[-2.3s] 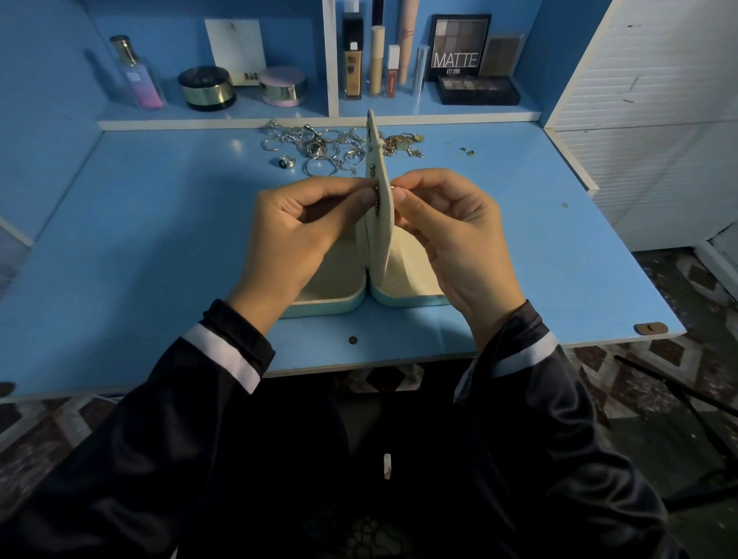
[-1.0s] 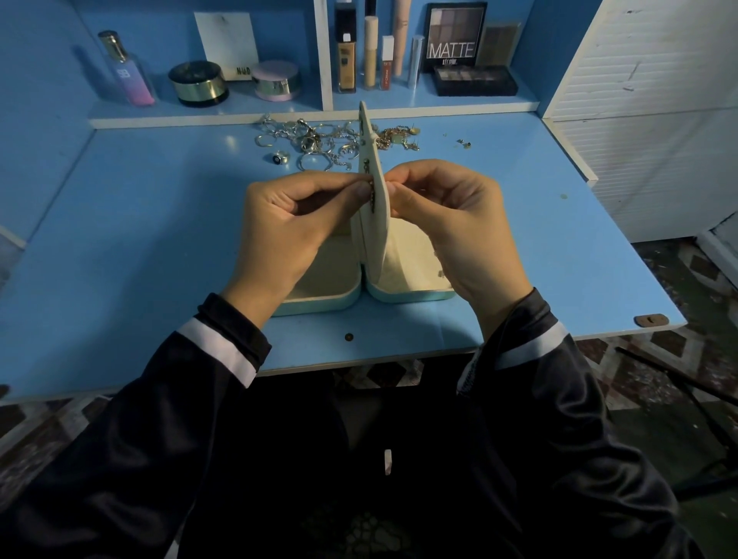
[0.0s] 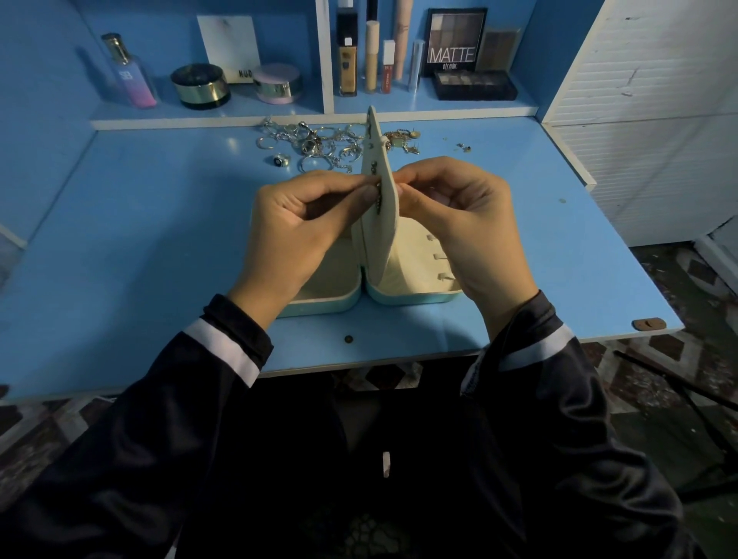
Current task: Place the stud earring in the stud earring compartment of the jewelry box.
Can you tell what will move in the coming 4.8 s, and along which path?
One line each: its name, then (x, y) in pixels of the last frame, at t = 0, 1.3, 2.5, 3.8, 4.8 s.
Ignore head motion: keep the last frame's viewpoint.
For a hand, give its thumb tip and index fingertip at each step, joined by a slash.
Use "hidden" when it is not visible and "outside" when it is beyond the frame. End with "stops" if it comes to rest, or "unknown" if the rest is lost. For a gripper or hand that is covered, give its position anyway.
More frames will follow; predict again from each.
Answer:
beige perforated earring panel: (381, 201) (424, 229) (414, 237) stops
gold butterfly stud earring: (378, 197) (439, 232) stops
left hand: (372, 197)/(369, 165) (423, 221)/(415, 177) (400, 139)/(408, 129) (404, 127)/(405, 125) (409, 135)/(407, 120)
right hand: (392, 193)/(391, 179) (466, 213)/(455, 195) (481, 161)/(475, 159) (465, 144)/(465, 144) (473, 131)/(469, 134)

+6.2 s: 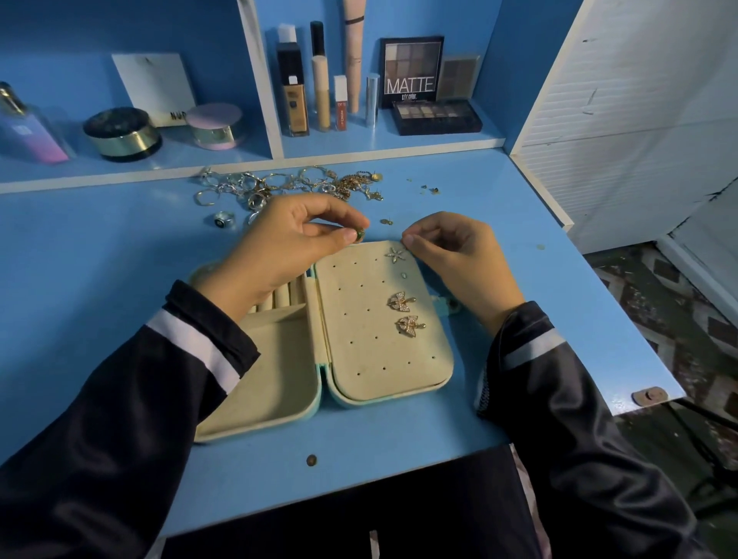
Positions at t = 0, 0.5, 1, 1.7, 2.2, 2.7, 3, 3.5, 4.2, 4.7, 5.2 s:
beige perforated earring panel: (382, 319) (382, 319) (385, 311) (386, 311) (386, 310) (385, 307) (381, 301) (366, 297) (339, 292) stops
green gem stud earring: (359, 234) (365, 243) (366, 247) (367, 248) (368, 247) (368, 242) (363, 236) (342, 229) (318, 227) stops
left hand: (352, 237)/(363, 222) (358, 244)/(370, 229) (359, 247)/(364, 231) (359, 249)/(370, 238) (362, 244)/(376, 235) (364, 246)/(371, 230) (359, 244)/(369, 194) (341, 234)/(353, 179) (315, 230)/(312, 171) (313, 233)/(304, 174) (313, 233)/(305, 174)
right hand: (407, 235)/(405, 241) (408, 234)/(407, 239) (411, 224)/(410, 224) (411, 225)/(411, 224) (411, 225)/(411, 223) (409, 218)/(409, 216) (403, 206)/(401, 205) (394, 202)/(392, 202) (339, 207)/(339, 203) (340, 222)/(335, 215) (341, 226)/(333, 218)

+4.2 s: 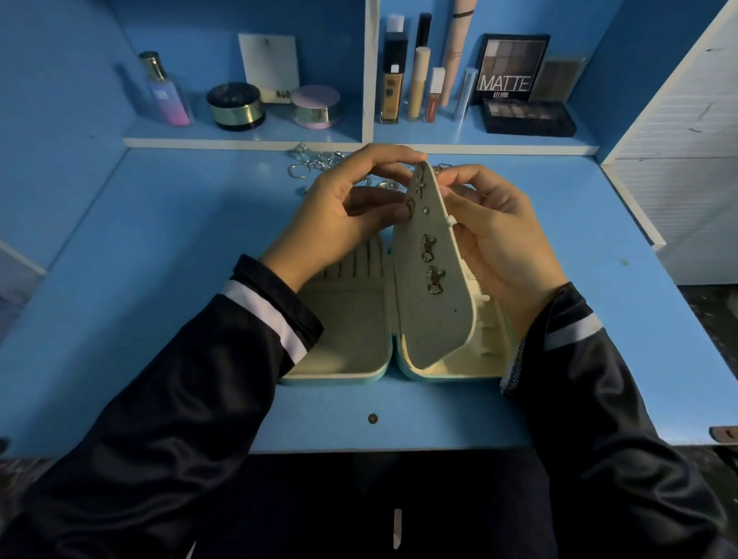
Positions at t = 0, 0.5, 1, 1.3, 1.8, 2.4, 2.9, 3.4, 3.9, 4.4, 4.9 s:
beige perforated earring panel: (429, 267) (426, 266) (427, 266) (427, 266) (427, 265) (427, 266) (425, 266) (423, 266) (424, 266) (430, 267) (458, 282)
green gem stud earring: (411, 207) (406, 208) (407, 210) (406, 209) (406, 208) (406, 207) (404, 207) (403, 208) (405, 208) (411, 208) (436, 214)
left hand: (407, 210)/(415, 154) (404, 212)/(409, 156) (406, 212)/(409, 156) (405, 213)/(410, 161) (404, 213)/(409, 159) (406, 210)/(405, 156) (403, 211)/(403, 159) (400, 210)/(402, 157) (402, 213)/(405, 158) (407, 215)/(413, 158) (433, 220)/(451, 170)
right hand: (433, 192)/(432, 188) (430, 206)/(425, 199) (430, 210)/(423, 201) (433, 209)/(424, 199) (429, 209)/(421, 199) (420, 208)/(414, 200) (420, 206)/(417, 198) (418, 207)/(414, 198) (418, 206)/(415, 193) (461, 186)/(452, 161) (492, 202)/(478, 181)

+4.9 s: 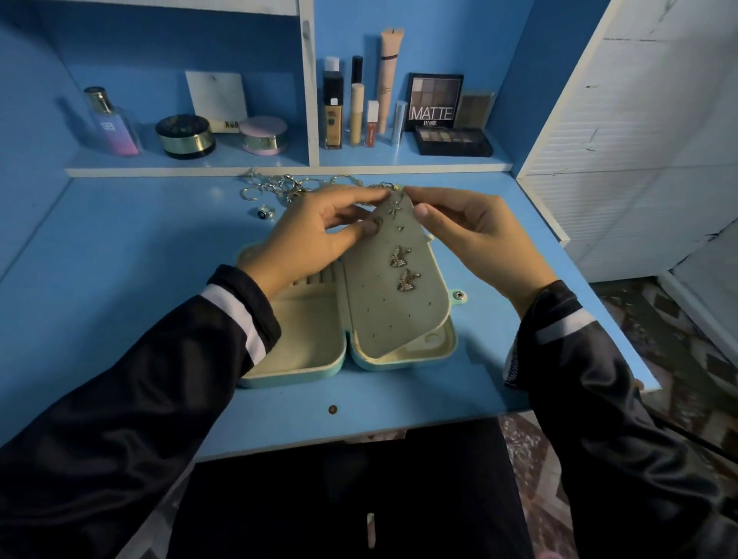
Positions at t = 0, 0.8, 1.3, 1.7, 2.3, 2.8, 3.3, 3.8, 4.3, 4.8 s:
beige perforated earring panel: (395, 277) (399, 302) stops
green gem stud earring: (377, 224) (386, 240) (391, 249) stops
gold-backed gem stud earring: (397, 187) (397, 187) (397, 187) (397, 187) (397, 188) (400, 190) (406, 179) (411, 170) (402, 161) (390, 191)
left hand: (374, 228)/(385, 185) (388, 249)/(402, 236) (399, 248)/(406, 242) (394, 180)/(399, 178) (394, 179)/(398, 176) (397, 183)/(400, 182) (401, 172)/(403, 173) (410, 167)/(413, 163) (400, 168)/(402, 155) (387, 195)/(389, 184)
right hand: (418, 208)/(406, 192) (429, 258)/(422, 242) (439, 240)/(432, 238) (463, 202)/(458, 199) (447, 194)/(446, 195) (447, 198)/(441, 198) (448, 198)/(442, 199) (450, 191)/(446, 192) (448, 178)/(447, 184) (438, 200)/(435, 207)

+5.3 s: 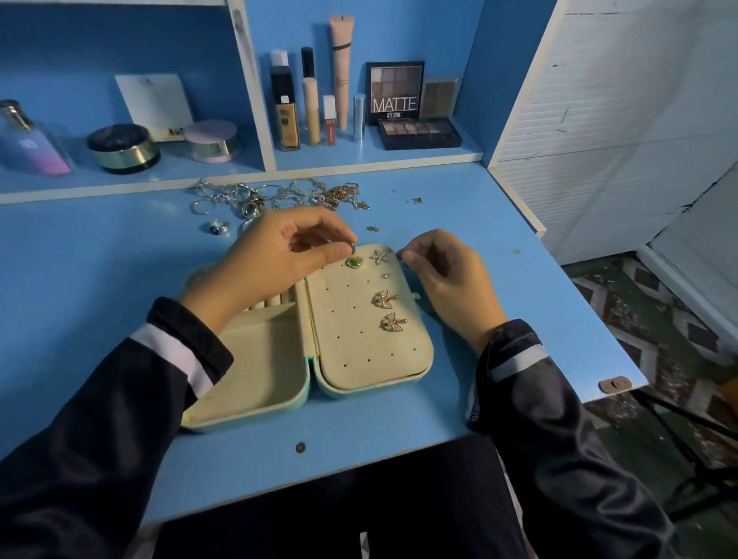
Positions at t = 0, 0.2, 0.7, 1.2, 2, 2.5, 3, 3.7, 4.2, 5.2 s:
beige perforated earring panel: (367, 316) (367, 316) (369, 311) (371, 307) (372, 305) (367, 296) (350, 292) (336, 289) (321, 292) (321, 286)
gold-backed gem stud earring: (353, 247) (355, 255) (355, 273) (357, 273) (360, 268) (353, 258) (335, 252) (323, 250) (305, 252) (304, 251)
left hand: (351, 251)/(355, 240) (352, 262)/(357, 250) (354, 271)/(363, 263) (361, 272)/(370, 265) (356, 264)/(361, 259) (343, 255)/(354, 246) (332, 254)/(336, 231) (324, 253)/(328, 186) (311, 246)/(302, 183) (308, 246)/(295, 187)
right hand: (407, 253)/(405, 259) (407, 257)/(403, 262) (404, 251)/(402, 252) (405, 246)/(405, 248) (406, 246)/(406, 248) (397, 237)/(396, 235) (375, 225)/(373, 223) (358, 216)/(355, 214) (334, 235)/(332, 229) (328, 246)/(323, 247)

